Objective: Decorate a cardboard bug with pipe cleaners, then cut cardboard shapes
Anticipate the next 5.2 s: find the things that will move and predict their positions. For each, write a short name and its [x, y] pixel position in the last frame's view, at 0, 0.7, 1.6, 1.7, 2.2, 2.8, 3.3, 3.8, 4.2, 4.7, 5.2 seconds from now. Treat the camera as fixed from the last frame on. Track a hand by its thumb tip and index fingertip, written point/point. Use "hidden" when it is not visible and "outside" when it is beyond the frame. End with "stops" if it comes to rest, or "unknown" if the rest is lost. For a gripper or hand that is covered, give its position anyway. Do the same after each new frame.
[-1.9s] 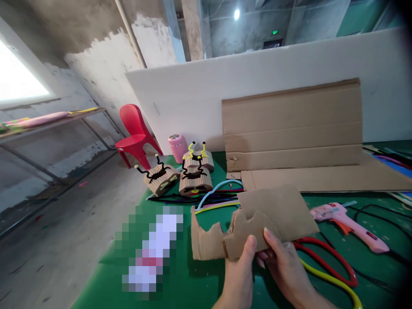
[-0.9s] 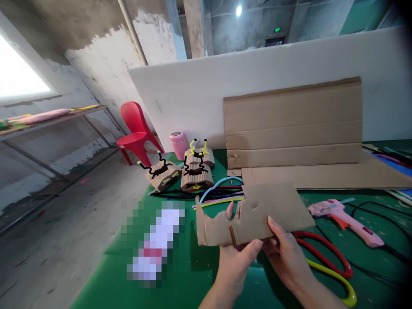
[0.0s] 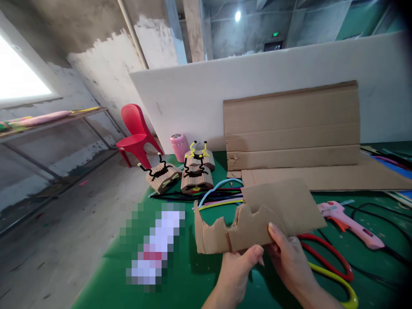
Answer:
brown cardboard pieces with wavy cut edges: [259, 220] [258, 222] [251, 221] [248, 220] [242, 219] [243, 215] [228, 212] [218, 211] [219, 213] [206, 207] [220, 213]
red and yellow scissors: [311, 257] [311, 257] [311, 257] [311, 257] [311, 257] [311, 257] [302, 251] [325, 265] [301, 262] [291, 252] [306, 259]
left hand: [260, 244]/[259, 243] [251, 233]/[254, 237] [249, 228]/[249, 233] [245, 225]/[248, 234] [243, 226]/[245, 237] [234, 218]/[227, 211] [221, 215]/[216, 210] [214, 212]/[212, 212] [216, 214]/[212, 213] [203, 212]/[198, 210] [215, 214]/[211, 214]

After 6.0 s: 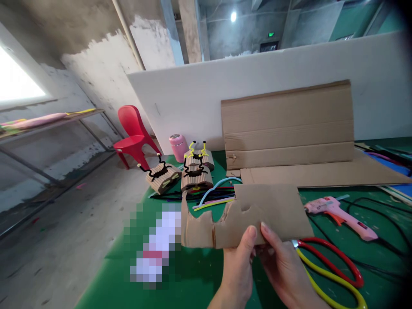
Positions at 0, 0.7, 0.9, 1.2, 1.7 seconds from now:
brown cardboard pieces with wavy cut edges: [247, 218] [251, 211] [249, 212] [247, 214] [226, 212]
red and yellow scissors: [312, 258] [312, 258] [312, 258] [312, 258] [305, 252]
left hand: [250, 227]/[248, 227] [245, 219]/[241, 217] [243, 218]/[242, 220] [242, 220]/[243, 218] [228, 212]/[222, 206]
right hand: [264, 223]/[263, 207] [260, 222]/[258, 209] [257, 221]/[255, 211] [255, 221]/[252, 213] [312, 267]/[304, 248]

